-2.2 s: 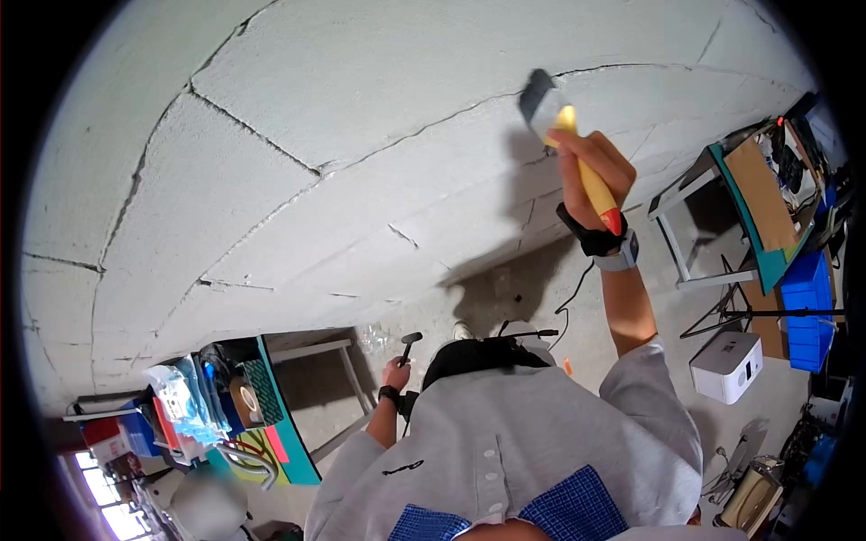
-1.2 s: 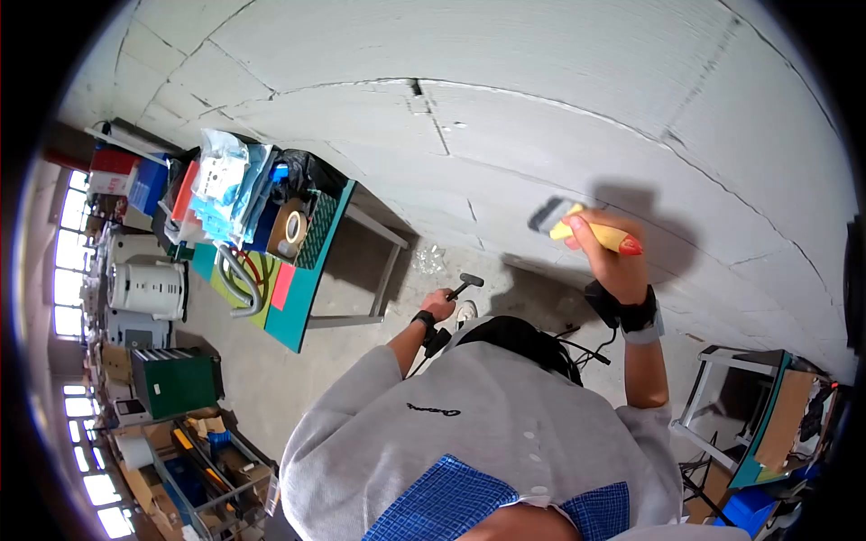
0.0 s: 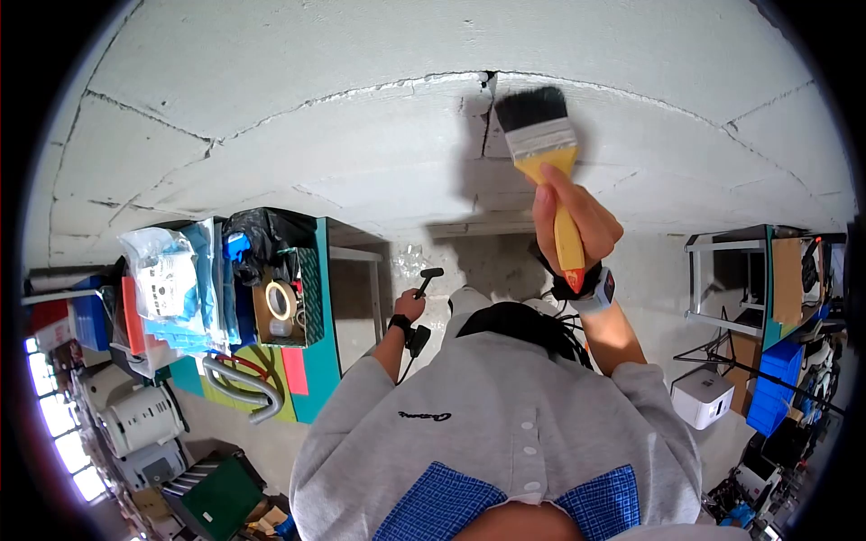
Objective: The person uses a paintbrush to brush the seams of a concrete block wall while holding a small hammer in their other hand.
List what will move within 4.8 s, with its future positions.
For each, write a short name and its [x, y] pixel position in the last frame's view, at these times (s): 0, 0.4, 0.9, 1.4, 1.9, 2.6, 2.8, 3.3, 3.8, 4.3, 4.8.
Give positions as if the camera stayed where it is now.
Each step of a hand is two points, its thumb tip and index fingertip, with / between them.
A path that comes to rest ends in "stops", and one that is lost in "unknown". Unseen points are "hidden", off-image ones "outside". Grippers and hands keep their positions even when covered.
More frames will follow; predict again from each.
yellow-handled paintbrush: [549, 174] [544, 176] [527, 184] [521, 202] [515, 196] [517, 202] [525, 208] [589, 164] [584, 174] [566, 180] [564, 185]
small black hammer: [426, 283] [427, 291] [428, 291] [425, 298] stops
left hand: [422, 294]/[423, 291] [424, 302]/[425, 300] [425, 302]/[426, 299] [423, 309]/[423, 307] stops
right hand: [541, 180]/[546, 165] [537, 185]/[540, 166] [523, 192]/[525, 175] [518, 209]/[520, 191] [510, 206]/[511, 188] [510, 210]/[511, 195] [522, 210]/[523, 196] [571, 173]/[599, 140] [571, 175]/[582, 154] [562, 184]/[566, 168] [560, 186]/[564, 171]

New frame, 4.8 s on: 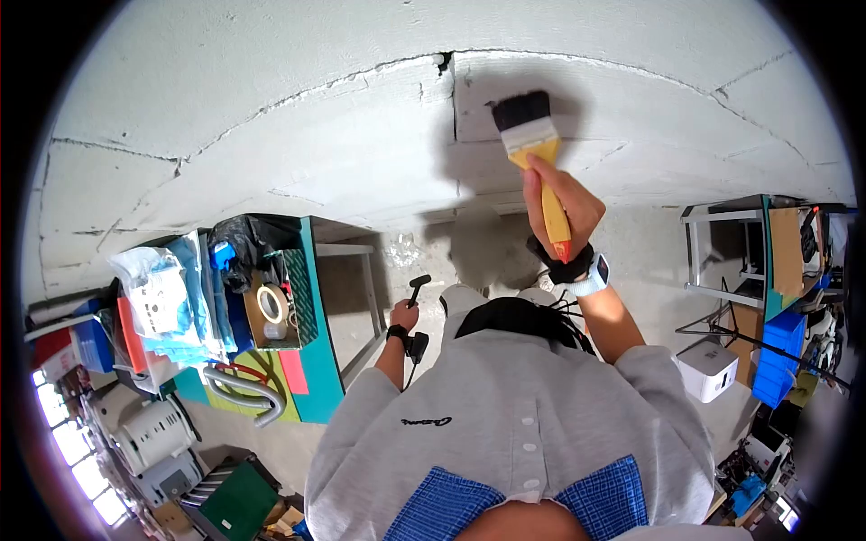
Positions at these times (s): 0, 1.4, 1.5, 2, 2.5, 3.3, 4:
yellow-handled paintbrush: [539, 165] [527, 188] [530, 183] [603, 170] [589, 161] [585, 172] [572, 172]
right hand: [534, 167]/[536, 151] [524, 189]/[526, 176] [525, 187]/[528, 174] [595, 177]/[608, 156] [583, 164]/[592, 146] [581, 168]/[586, 155] [571, 174]/[573, 163]

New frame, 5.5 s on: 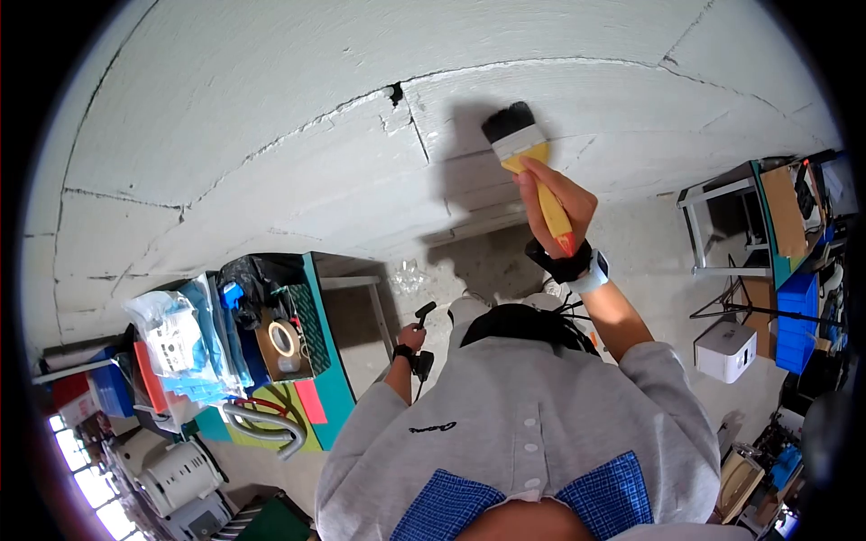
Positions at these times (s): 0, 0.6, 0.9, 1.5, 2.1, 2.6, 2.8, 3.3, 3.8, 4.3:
yellow-handled paintbrush: [532, 169] [522, 187] [561, 168] [582, 133] [584, 159] [589, 155] [584, 160] [596, 171] [595, 165] [579, 163]
small black hammer: [422, 319] [422, 314] [422, 316] [425, 318] [420, 315] [424, 330] [430, 332] [446, 329] [419, 319] [390, 294]
left hand: [424, 325]/[421, 324] [424, 322]/[421, 319] [424, 324]/[421, 320] [426, 326]/[423, 323] [420, 324]/[418, 320] [426, 339]/[422, 336] [435, 341]/[428, 339] [451, 341]/[443, 336] [422, 330]/[414, 323] [391, 305]/[385, 295]
right hand: [529, 171]/[530, 157] [520, 187]/[519, 177] [558, 173]/[559, 157] [575, 137]/[579, 121] [579, 158]/[580, 147] [585, 158]/[587, 144] [580, 159]/[582, 148] [586, 177]/[595, 162] [590, 168]/[589, 157] [579, 164]/[578, 152]

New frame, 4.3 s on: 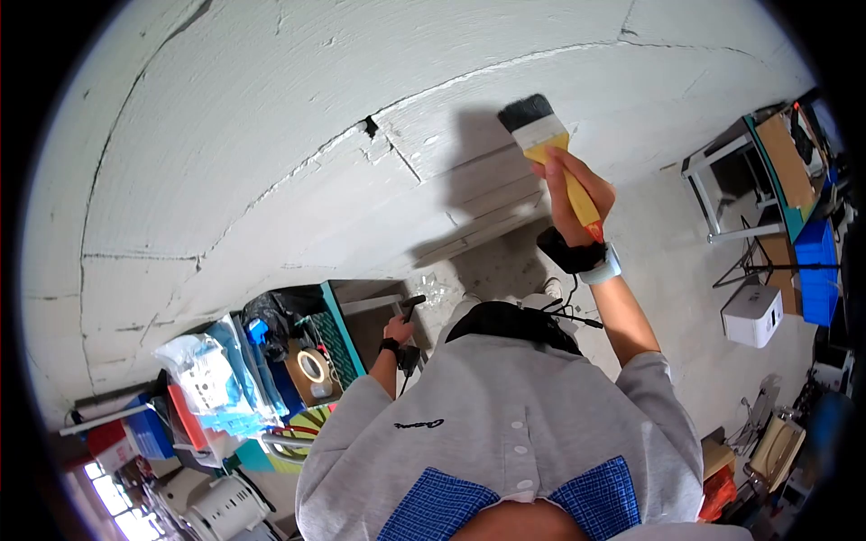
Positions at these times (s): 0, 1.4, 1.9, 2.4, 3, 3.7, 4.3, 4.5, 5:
yellow-handled paintbrush: [555, 157] [538, 175] [569, 175] [587, 132] [588, 123] [592, 145] [587, 147] stops
small black hammer: [410, 310] [425, 311] [432, 309] [440, 306] stops
left hand: [412, 320]/[405, 312] [425, 320]/[422, 315] [432, 320]/[428, 314] [441, 317]/[436, 312] [438, 319]/[434, 315] stops
right hand: [554, 158]/[552, 146] [537, 176]/[538, 166] [568, 171]/[566, 165] [585, 132]/[583, 120] [590, 124]/[587, 113] [588, 144]/[585, 135] [586, 146]/[584, 138] [584, 152]/[582, 145] [583, 154]/[582, 143]

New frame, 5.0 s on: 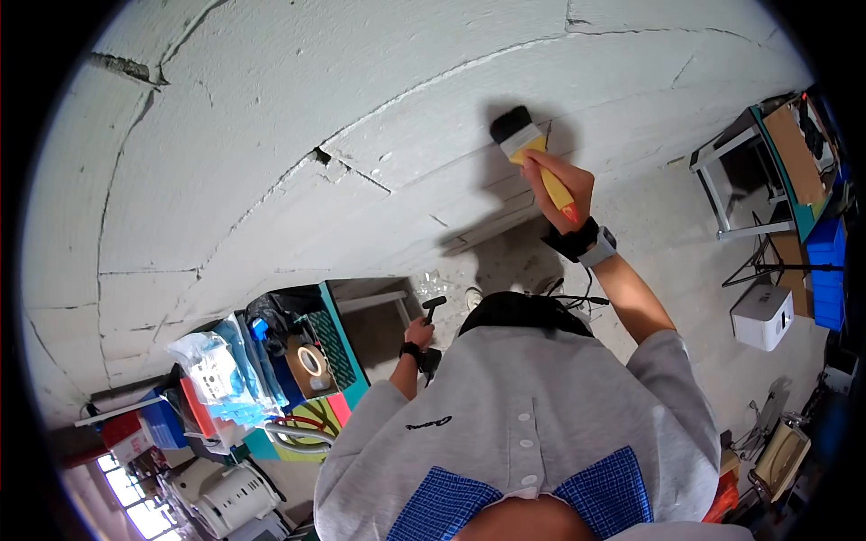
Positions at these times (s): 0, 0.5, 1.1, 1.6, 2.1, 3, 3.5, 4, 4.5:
yellow-handled paintbrush: [536, 158] [543, 168] [566, 145] [570, 127] [575, 116] [569, 126] [571, 144] stops
right hand: [535, 159]/[534, 148] [539, 168]/[537, 160] [564, 143]/[560, 136] [566, 123]/[564, 113] [572, 114]/[570, 104] [567, 126]/[568, 118] [566, 140]/[565, 132] [568, 143]/[569, 135] [571, 145]/[570, 138]

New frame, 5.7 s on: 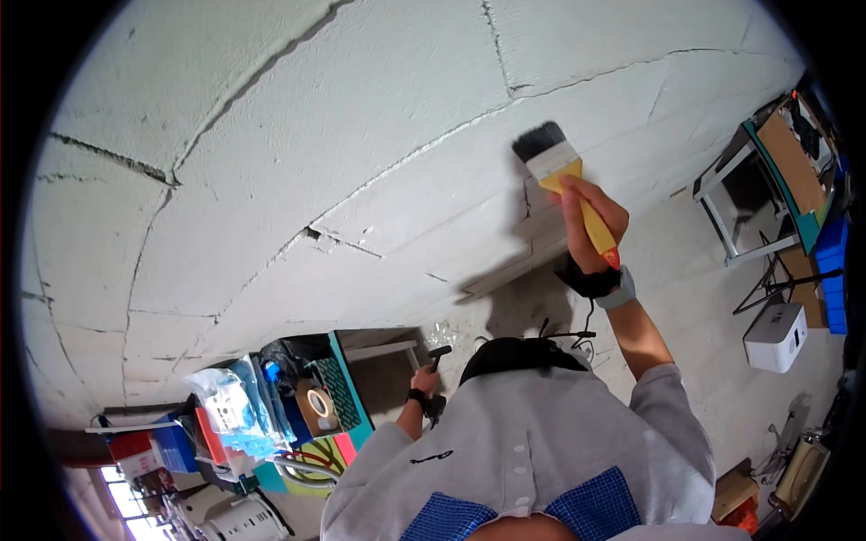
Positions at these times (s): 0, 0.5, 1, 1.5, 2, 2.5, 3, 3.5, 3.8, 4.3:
yellow-handled paintbrush: [567, 184] [566, 158] [572, 165] [575, 188] [564, 191] [556, 184] [563, 191] [568, 202] [568, 199] [580, 207]
small black hammer: [437, 360] [453, 357] [465, 377] [453, 362] [445, 331] [437, 340] [458, 363] [462, 375] [466, 359] [460, 364]
left hand: [436, 369]/[432, 364] [455, 368]/[449, 363] [470, 388]/[463, 383] [453, 371]/[449, 366] [442, 342]/[439, 336] [437, 350]/[435, 346] [463, 373]/[456, 369] [465, 383]/[458, 378] [467, 369]/[460, 363] [462, 374]/[454, 368]
right hand: [568, 187]/[566, 175] [569, 160]/[565, 153] [568, 169]/[568, 159] [572, 184]/[571, 177] [564, 191]/[561, 185] [556, 187]/[554, 180] [561, 193]/[560, 185] [565, 201]/[562, 193] [566, 202]/[564, 193] [577, 202]/[575, 197]

